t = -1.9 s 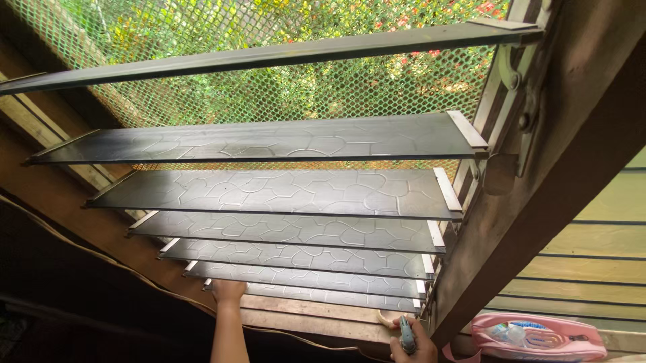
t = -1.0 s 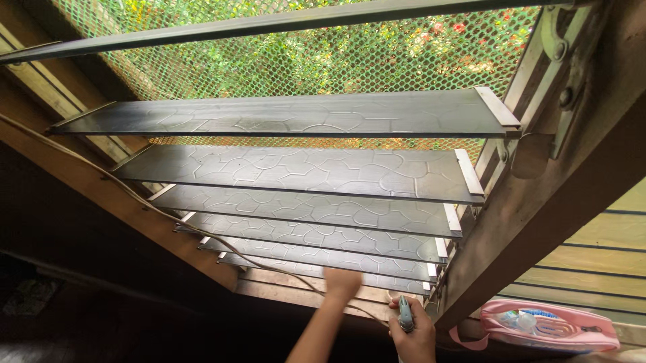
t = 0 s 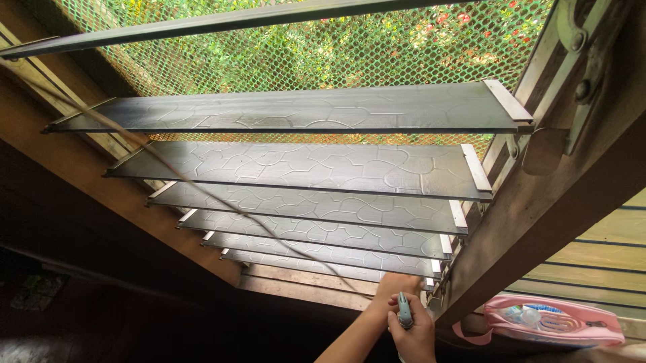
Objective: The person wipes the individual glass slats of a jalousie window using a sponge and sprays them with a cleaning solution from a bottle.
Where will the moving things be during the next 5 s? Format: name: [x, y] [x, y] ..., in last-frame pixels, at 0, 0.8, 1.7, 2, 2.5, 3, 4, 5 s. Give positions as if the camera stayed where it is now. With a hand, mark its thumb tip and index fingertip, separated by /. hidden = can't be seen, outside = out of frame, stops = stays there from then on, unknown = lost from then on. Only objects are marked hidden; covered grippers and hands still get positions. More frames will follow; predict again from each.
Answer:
spray bottle with grey-blue trigger head: [405, 312] [391, 309] [406, 310] [402, 310] [405, 308] [407, 306] [401, 311] [399, 291]
left hand: [419, 282]/[411, 284] [259, 251]/[255, 256] [397, 277]/[389, 281] [296, 254]/[293, 251] [272, 242]/[265, 236] [413, 282]/[411, 281] [286, 242]/[278, 232] [329, 262]/[326, 255]
right hand: [390, 312]/[393, 297] [378, 312]/[381, 298] [391, 310]/[395, 295] [388, 312]/[390, 297] [391, 311]/[394, 296] [394, 308]/[397, 294] [386, 313]/[390, 298] [378, 292]/[384, 276]

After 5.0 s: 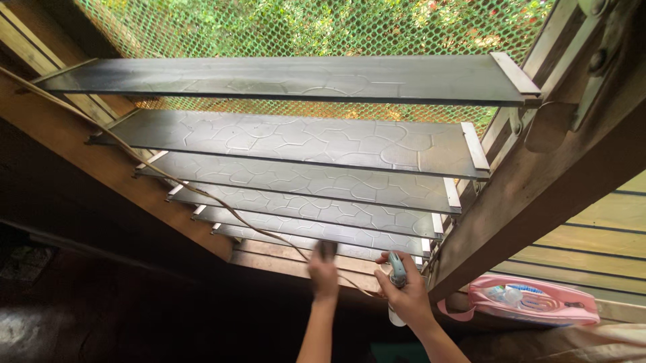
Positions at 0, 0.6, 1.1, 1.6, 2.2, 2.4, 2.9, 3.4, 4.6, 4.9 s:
spray bottle with grey-blue trigger head: [398, 272] [378, 270] [399, 279] [410, 282] [405, 284] [407, 283] [416, 278] [403, 275] [406, 278] [400, 278]
dark green sponge: [327, 249] [277, 236] [347, 235] hidden hidden hidden hidden hidden hidden hidden
left hand: [328, 243]/[325, 237] [283, 236]/[271, 222] [353, 234]/[346, 228] [411, 242]/[401, 246] [223, 210]/[216, 201] [265, 214]/[265, 213] [417, 246]/[408, 248] [261, 223]/[260, 219] [361, 240]/[360, 241] [241, 224]/[235, 226]
right hand: [376, 273]/[382, 257] [355, 273]/[364, 265] [375, 277]/[389, 272] [388, 276]/[399, 268] [384, 280]/[392, 276] [386, 278]/[395, 274] [396, 271]/[405, 266] [385, 271]/[392, 270] [390, 275]/[398, 265] [384, 277]/[390, 268]

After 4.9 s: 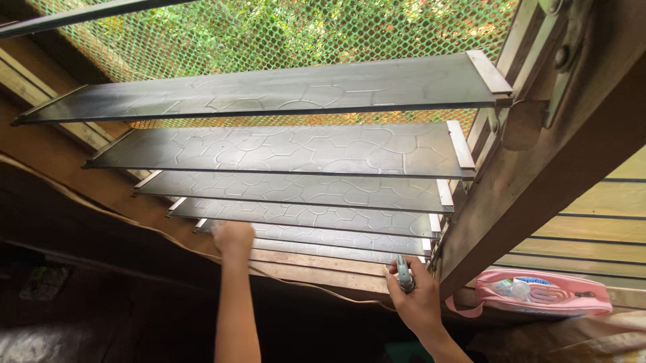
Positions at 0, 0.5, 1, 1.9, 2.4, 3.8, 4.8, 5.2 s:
spray bottle with grey-blue trigger head: [405, 274] [408, 273] [423, 277] [422, 278] [427, 278] [417, 279] [416, 283] [419, 285]
left hand: [246, 226]/[240, 228] [311, 226]/[309, 232] [416, 245]/[409, 254] [276, 211]/[272, 211] [430, 247]/[425, 248] [421, 239]/[416, 242] [278, 212]/[272, 205] [424, 244]/[421, 243]
right hand: [388, 274]/[394, 264] [391, 273]/[397, 263] [406, 272]/[411, 264] [403, 275]/[408, 267] [409, 272]/[415, 263] [399, 273]/[403, 267] [398, 278]/[402, 272] [399, 281]/[404, 273]

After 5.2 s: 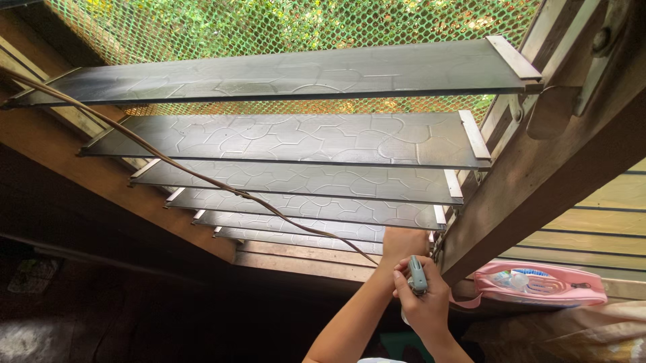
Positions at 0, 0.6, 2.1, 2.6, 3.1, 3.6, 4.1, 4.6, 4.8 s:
spray bottle with grey-blue trigger head: [417, 277] [397, 269] [442, 268] [429, 266] [427, 268] [428, 269] [421, 272] [423, 274] [426, 276]
dark green sponge: hidden [328, 234] [429, 214] hidden hidden hidden hidden hidden hidden
left hand: [420, 237]/[417, 236] [333, 235]/[333, 230] [432, 226]/[430, 202] [229, 188]/[220, 193] [362, 203]/[360, 207] [383, 207]/[378, 213] [195, 186]/[182, 187] [294, 195]/[292, 196] [392, 203]/[385, 210]
right hand: [397, 273]/[402, 265] [375, 270]/[379, 258] [409, 263]/[426, 257] [400, 264]/[413, 257] [400, 266]/[412, 258] [400, 267]/[412, 259] [393, 270]/[404, 263] [395, 273]/[407, 265] [398, 273]/[410, 266]

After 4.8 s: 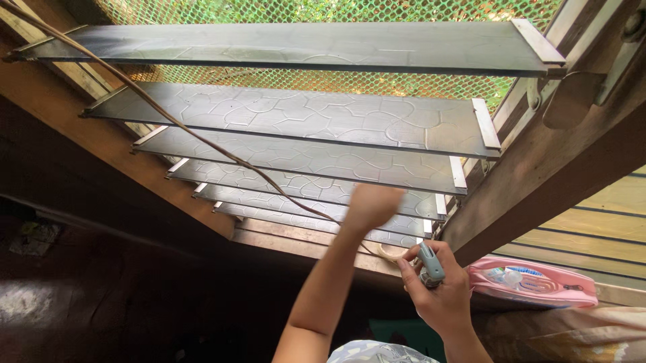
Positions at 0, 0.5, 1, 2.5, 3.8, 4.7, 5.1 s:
spray bottle with grey-blue trigger head: [430, 266] [432, 266] [427, 264] [420, 268] [442, 222] [466, 262] [461, 260]
dark green sponge: hidden hidden hidden hidden [334, 198] [469, 172] [313, 155]
left hand: [399, 195]/[392, 201] [364, 190]/[358, 195] [200, 159]/[191, 162] [204, 162]/[195, 157] [342, 198]/[345, 187] [478, 180]/[458, 174] [338, 160]/[335, 168]
right hand: [402, 262]/[414, 255] [405, 260]/[417, 254] [399, 261]/[411, 254] [394, 264]/[405, 258] [404, 221]/[425, 211] [424, 255]/[451, 237] [424, 253]/[442, 239]

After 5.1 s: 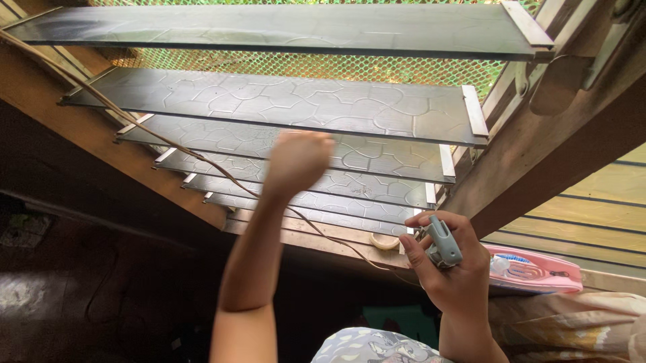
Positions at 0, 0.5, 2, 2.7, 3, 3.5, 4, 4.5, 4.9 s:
spray bottle with grey-blue trigger head: [442, 244] [442, 244] [424, 250] [426, 251] [429, 249] [416, 248] [419, 251] [438, 185] [370, 175]
dark green sponge: [298, 144] [173, 133] [151, 134] hidden hidden hidden [360, 165] [315, 168] [205, 154]
left hand: [323, 149]/[320, 157] [166, 125]/[166, 130] [148, 128]/[149, 123] [405, 164]/[403, 166] [319, 134]/[319, 137] [174, 122]/[169, 109] [380, 164]/[363, 151] [309, 170]/[318, 144] [209, 147]/[189, 130]
right hand: [406, 238]/[424, 224] [406, 238]/[424, 224] [393, 243]/[406, 231] [397, 244]/[410, 231] [398, 242]/[411, 230] [388, 243]/[400, 229] [390, 247]/[405, 232] [394, 190]/[424, 168] [328, 197]/[350, 167]

